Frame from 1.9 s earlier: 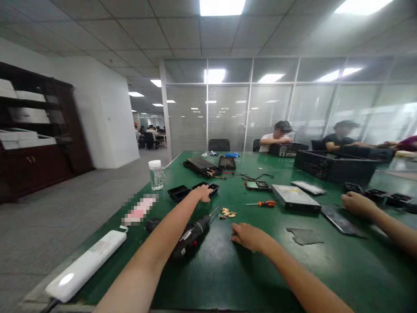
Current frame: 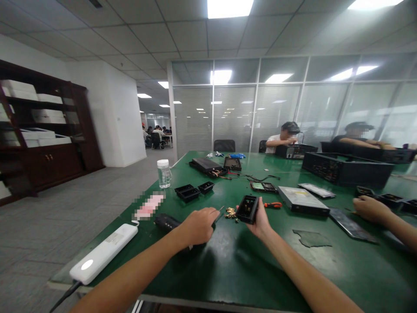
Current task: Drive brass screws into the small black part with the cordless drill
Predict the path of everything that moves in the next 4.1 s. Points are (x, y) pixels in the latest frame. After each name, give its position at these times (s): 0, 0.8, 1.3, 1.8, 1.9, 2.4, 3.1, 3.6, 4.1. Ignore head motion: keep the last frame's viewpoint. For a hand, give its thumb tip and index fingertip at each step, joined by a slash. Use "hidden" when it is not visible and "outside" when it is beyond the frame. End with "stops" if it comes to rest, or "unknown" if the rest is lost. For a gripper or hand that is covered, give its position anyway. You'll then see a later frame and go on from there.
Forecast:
black and red cordless drill: (194, 235) (198, 230) (199, 222) (200, 186) (202, 187) (202, 202) (211, 213) stops
small black plastic housing with brass terminals: (248, 209) (250, 208) (250, 208) (251, 208) (251, 208) (252, 209) (256, 208) stops
left hand: (211, 227)/(221, 215) (186, 241)/(197, 220) (192, 229)/(195, 216) (205, 202)/(210, 196) (206, 204)/(214, 197) (202, 221)/(211, 215) (209, 234)/(216, 229) (209, 233)/(216, 228) (210, 237)/(217, 234)

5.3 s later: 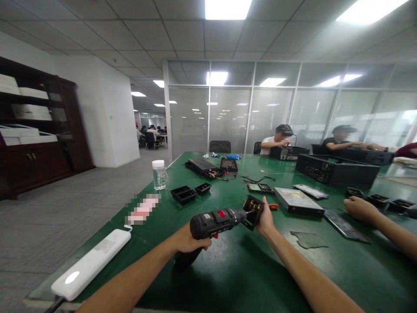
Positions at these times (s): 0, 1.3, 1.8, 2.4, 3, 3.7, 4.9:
black and red cordless drill: (212, 223) (213, 225) (208, 217) (204, 210) (204, 205) (195, 202) (206, 217)
left hand: (211, 246)/(217, 239) (211, 248)/(217, 242) (205, 242)/(213, 236) (203, 229)/(208, 226) (201, 224)/(208, 222) (195, 219)/(202, 217) (203, 237)/(209, 232)

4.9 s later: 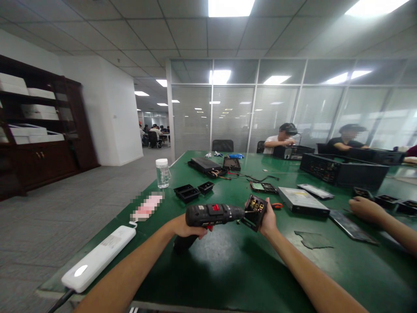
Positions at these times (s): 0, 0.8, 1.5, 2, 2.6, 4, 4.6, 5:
black and red cordless drill: (209, 215) (209, 214) (210, 215) (206, 209) stops
left hand: (207, 234)/(213, 230) (207, 234)/(212, 230) (208, 235)/(213, 231) (205, 229)/(212, 225) stops

